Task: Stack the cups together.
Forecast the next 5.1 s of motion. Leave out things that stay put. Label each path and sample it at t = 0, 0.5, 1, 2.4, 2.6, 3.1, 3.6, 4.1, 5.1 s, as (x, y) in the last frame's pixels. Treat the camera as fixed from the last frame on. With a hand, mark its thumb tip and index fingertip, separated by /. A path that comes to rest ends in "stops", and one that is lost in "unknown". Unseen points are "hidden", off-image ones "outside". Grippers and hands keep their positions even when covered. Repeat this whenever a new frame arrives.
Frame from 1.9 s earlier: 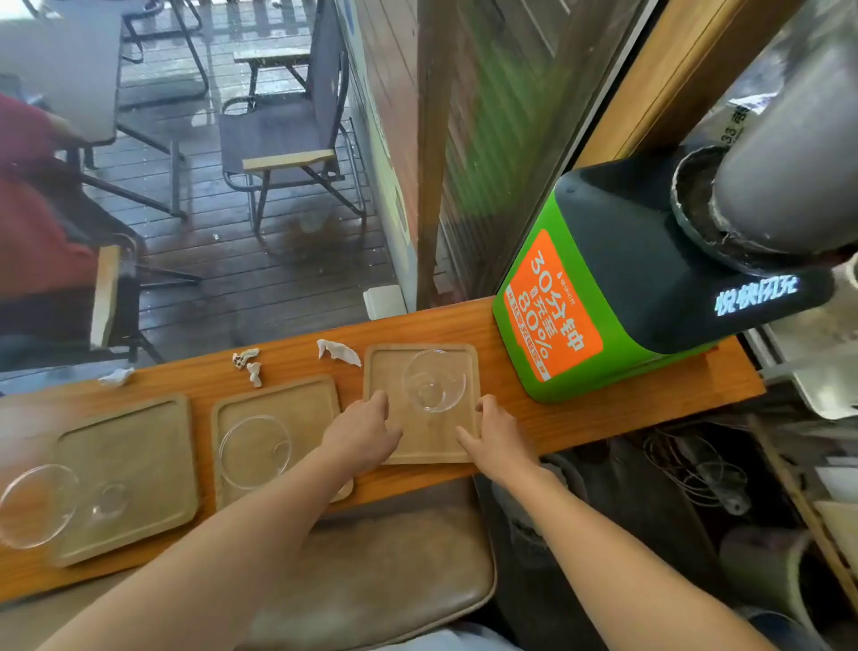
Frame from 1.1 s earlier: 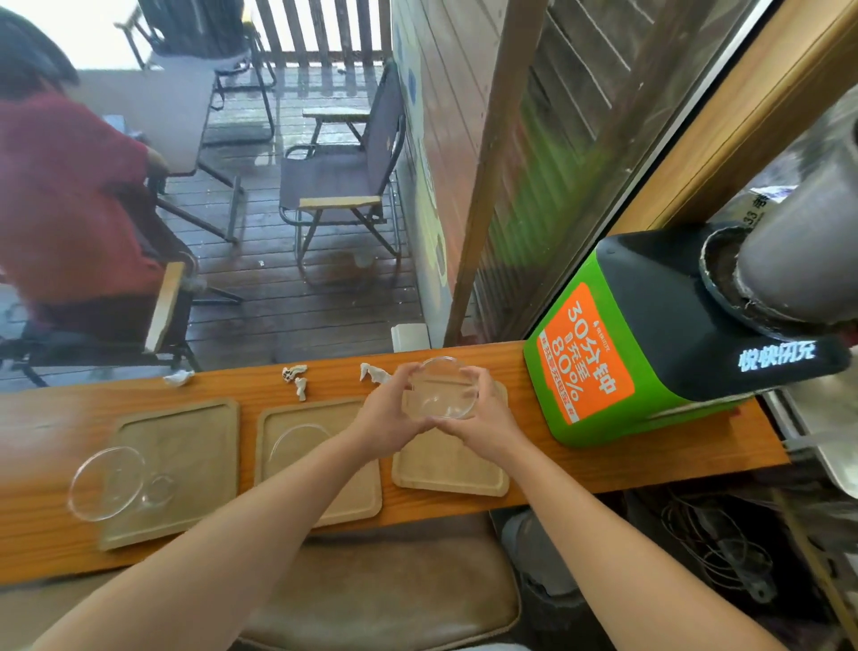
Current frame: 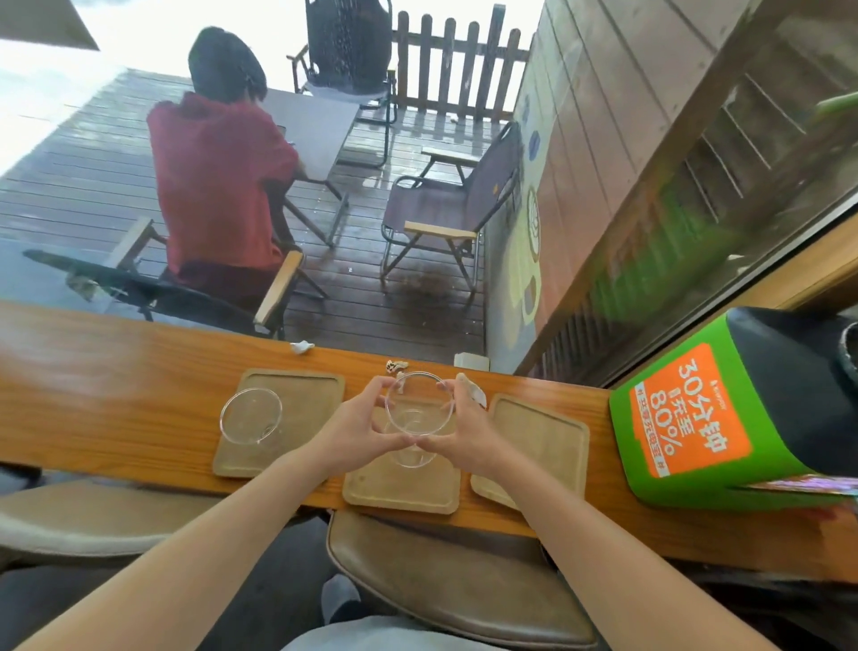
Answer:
clear plastic cup: (418, 404) (413, 427) (410, 437) stops
clear plastic cup: (256, 419) (256, 419) (256, 419) (256, 419) (256, 419) (255, 418) (267, 395) (371, 345) (422, 416)
left hand: (419, 437)/(404, 381) (417, 454)/(402, 404) (412, 464)/(398, 415) (283, 494)/(284, 482) (246, 481)/(245, 474) (227, 455)/(226, 394) (256, 422)/(264, 366) (363, 373)/(371, 319) (408, 440)/(420, 387)
right hand: (407, 437)/(433, 380) (408, 455)/(427, 401) (410, 465)/(417, 411) (291, 452)/(304, 423) (270, 454)/(286, 424) (254, 449)/(292, 390) (259, 424)/(290, 375) (355, 371)/(395, 326) (404, 439)/(447, 398)

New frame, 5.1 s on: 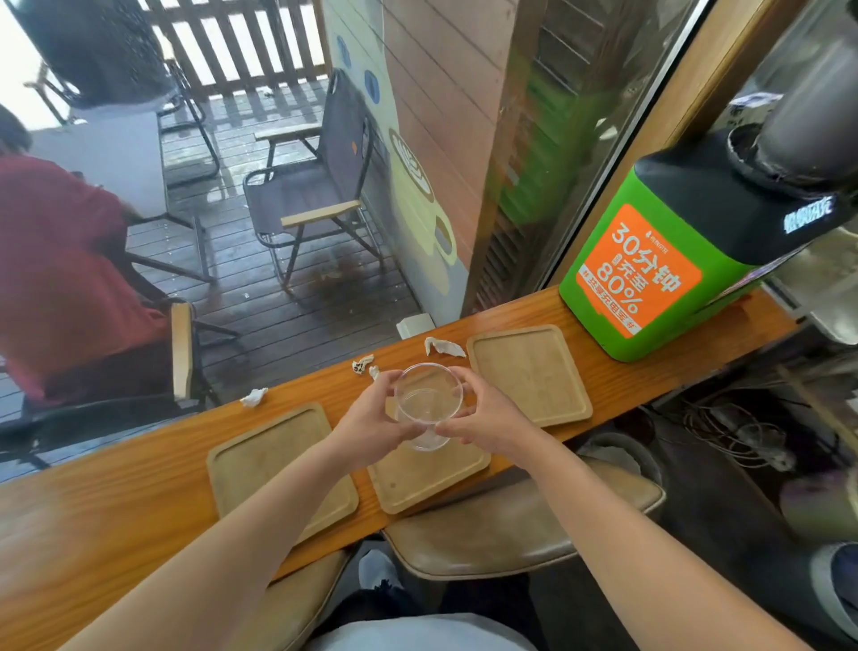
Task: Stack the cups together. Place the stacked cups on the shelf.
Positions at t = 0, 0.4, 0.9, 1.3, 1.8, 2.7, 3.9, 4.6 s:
clear plastic cup: (429, 430) (429, 430) (429, 430) (429, 430) (429, 430) (432, 418) (822, 511) outside
clear plastic cup: (429, 436) (429, 436) (429, 436) (429, 436) (429, 436) (433, 423) (817, 526) outside
clear plastic cup: (429, 396) (432, 407) (428, 418) (429, 419) (427, 417) (431, 416) (821, 493) outside
left hand: (429, 425)/(411, 370) (434, 439)/(410, 380) (433, 452)/(409, 393) (432, 453)/(408, 393) (411, 437)/(386, 393) (432, 449)/(410, 404) (815, 516)/(807, 466) outside
right hand: (426, 426)/(441, 366) (435, 436)/(445, 376) (435, 443)/(448, 384) (435, 444)/(448, 384) (448, 405)/(460, 373) (448, 440)/(449, 394) (851, 520)/(850, 480) outside

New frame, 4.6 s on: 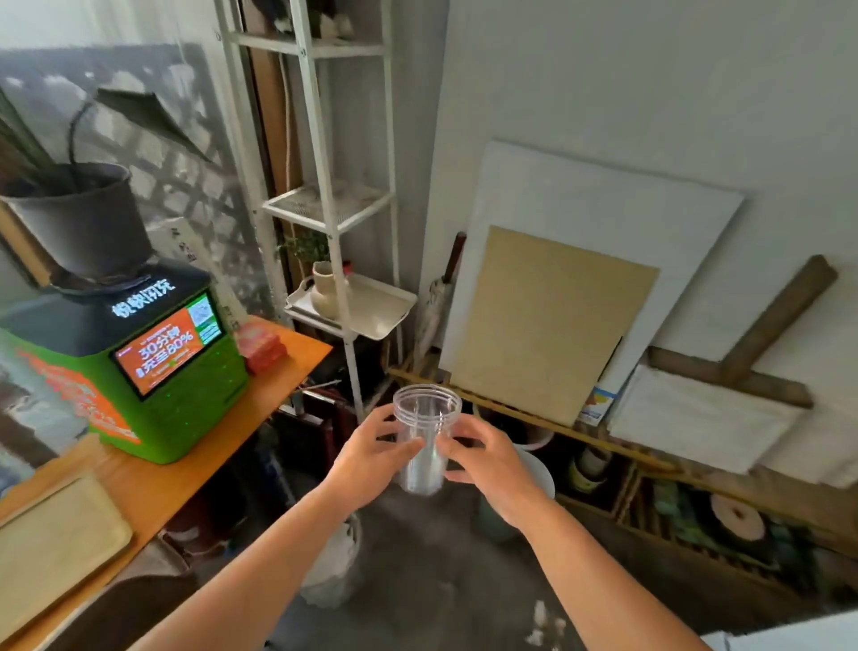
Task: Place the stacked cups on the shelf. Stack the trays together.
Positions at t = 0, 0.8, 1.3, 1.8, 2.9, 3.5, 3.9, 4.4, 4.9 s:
clear plastic cup: (425, 439) (426, 296) (400, 259) (401, 211) (375, 282) (376, 283) hidden hidden hidden
clear plastic cup: (424, 451) (425, 303) (399, 265) (402, 215) (376, 284) (377, 284) hidden hidden hidden
clear plastic cup: (426, 428) (425, 290) (400, 255) (400, 207) (374, 283) (374, 287) (374, 287) hidden hidden
left hand: (422, 440)/(409, 407) (422, 293)/(414, 281) (398, 253)/(387, 242) (400, 206)/(389, 205) (377, 292)/(362, 285) (375, 288)/(358, 284) (367, 278)/(363, 280) (304, 429)/(300, 435) (203, 522)/(194, 536)
right hand: (435, 433)/(438, 419) (431, 288)/(434, 283) (404, 253)/(406, 250) (405, 203)/(406, 205) (384, 287)/(381, 280) (390, 286)/(387, 280) (384, 280)/(384, 283) (333, 389)/(335, 392) (226, 470)/(226, 469)

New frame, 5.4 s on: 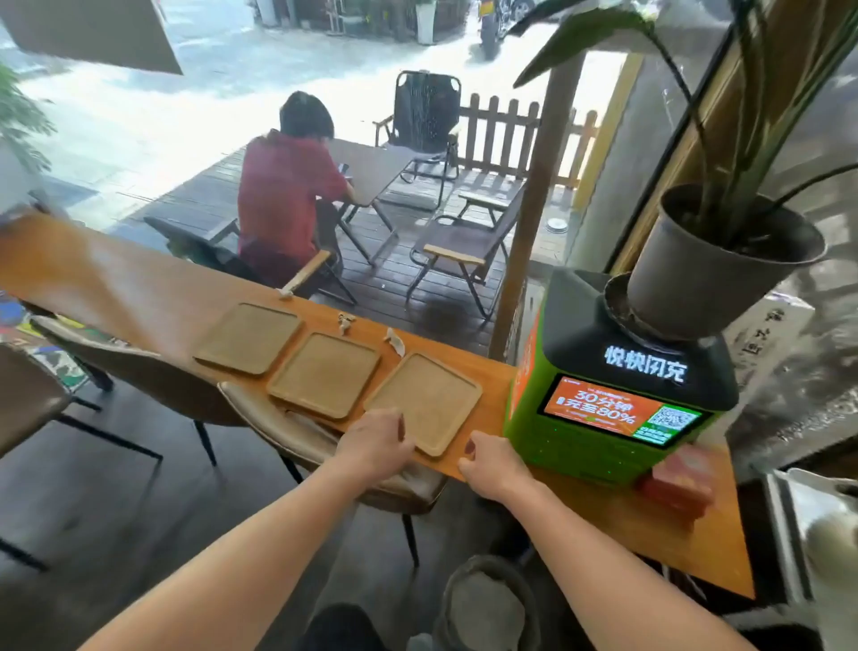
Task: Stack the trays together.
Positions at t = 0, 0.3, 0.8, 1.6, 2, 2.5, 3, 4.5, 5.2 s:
square wooden tray: (424, 401) (424, 401) (422, 397) (423, 414) (407, 402) (339, 369) (326, 374) (328, 377) (258, 337)
square wooden tray: (323, 373) (323, 373) (323, 373) (323, 373) (323, 373) (323, 373) hidden (302, 412) (234, 369)
left hand: (412, 435)/(404, 435) (390, 402)/(385, 400) (385, 380)/(381, 372) (403, 396)/(382, 390) (382, 381)/(367, 372) (313, 350)/(299, 345) (299, 357)/(294, 352) (304, 342)/(293, 353) (229, 307)/(221, 323)
right hand: (460, 457)/(466, 454) (438, 428)/(447, 425) (438, 422)/(456, 424) (454, 420)/(464, 428) (425, 401)/(444, 419) (357, 369)/(373, 381) (343, 377)/(352, 383) (344, 373)/(353, 394) (274, 325)/(292, 348)

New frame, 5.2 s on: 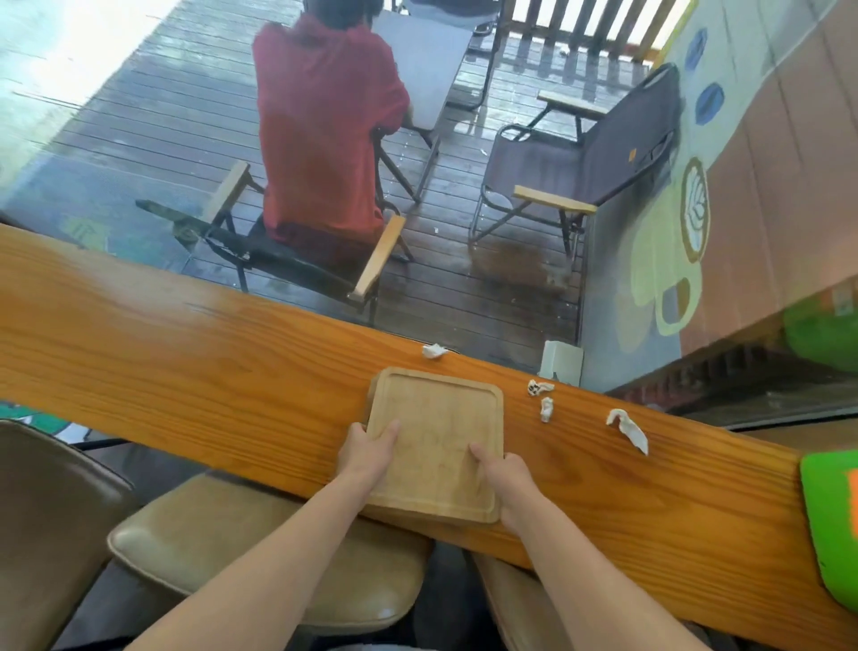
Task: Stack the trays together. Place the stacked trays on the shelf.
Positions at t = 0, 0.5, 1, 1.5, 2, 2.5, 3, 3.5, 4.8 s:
square wooden tray: (434, 444) (415, 433) (411, 431) (415, 436) (418, 439) (424, 441) (531, 508) outside hidden
square wooden tray: (432, 517) (412, 506) (407, 501) (406, 504) (403, 512) (406, 509) (481, 555) outside outside
square wooden tray: (371, 397) (371, 397) (371, 397) (371, 397) (402, 518) (404, 515) (476, 553) outside outside
left hand: (394, 417)/(374, 431) (377, 424)/(356, 429) (370, 430)/(359, 428) (373, 427)/(369, 438) (392, 401)/(354, 423) (403, 407)/(373, 412) (515, 458)/(474, 423) outside outside
right hand: (473, 440)/(488, 456) (456, 450)/(467, 451) (455, 451)/(481, 449) (455, 455)/(474, 461) (444, 433)/(483, 466) (449, 438)/(467, 462) (565, 530)/(569, 521) outside unknown

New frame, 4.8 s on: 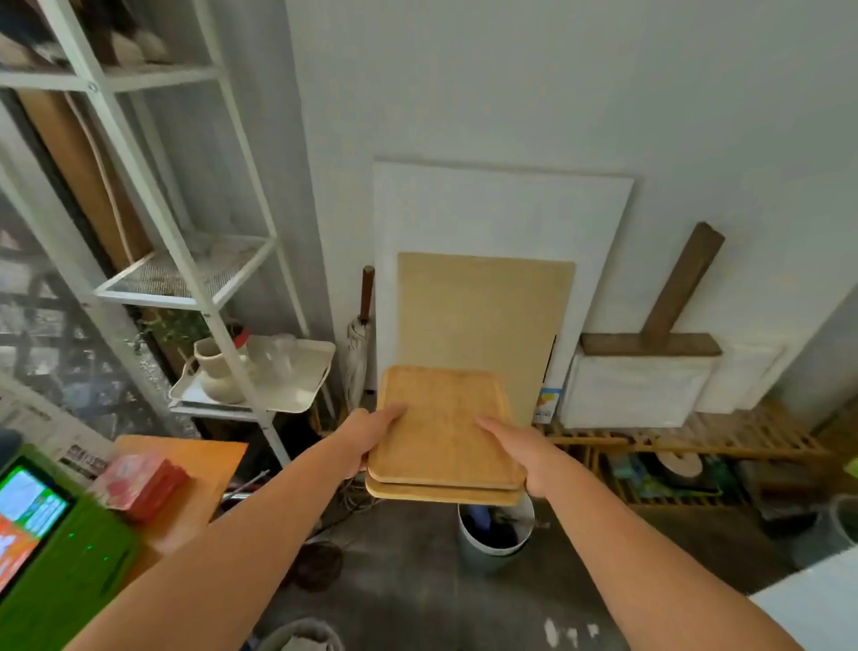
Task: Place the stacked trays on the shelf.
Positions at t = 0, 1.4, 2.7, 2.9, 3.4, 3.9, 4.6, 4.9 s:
square wooden tray: (444, 427) (226, 235) (199, 255) (195, 254) (193, 252) (188, 247) stops
square wooden tray: (444, 489) (254, 260) (235, 278) (232, 278) (231, 276) (238, 246) hidden hidden
square wooden tray: (442, 498) (258, 258) (238, 277) (236, 278) (235, 278) (243, 250) hidden hidden
left hand: (406, 399)/(383, 419) (189, 242)/(194, 258) (161, 259)/(171, 270) (157, 256)/(157, 265) (158, 257)/(147, 269) (217, 242)/(191, 254) (192, 473)/(169, 485) outside
right hand: (470, 411)/(491, 430) (236, 212)/(248, 226) (217, 234)/(215, 236) (216, 234)/(215, 236) (212, 230)/(211, 236) (249, 229)/(253, 235) (216, 436)/(226, 431) outside

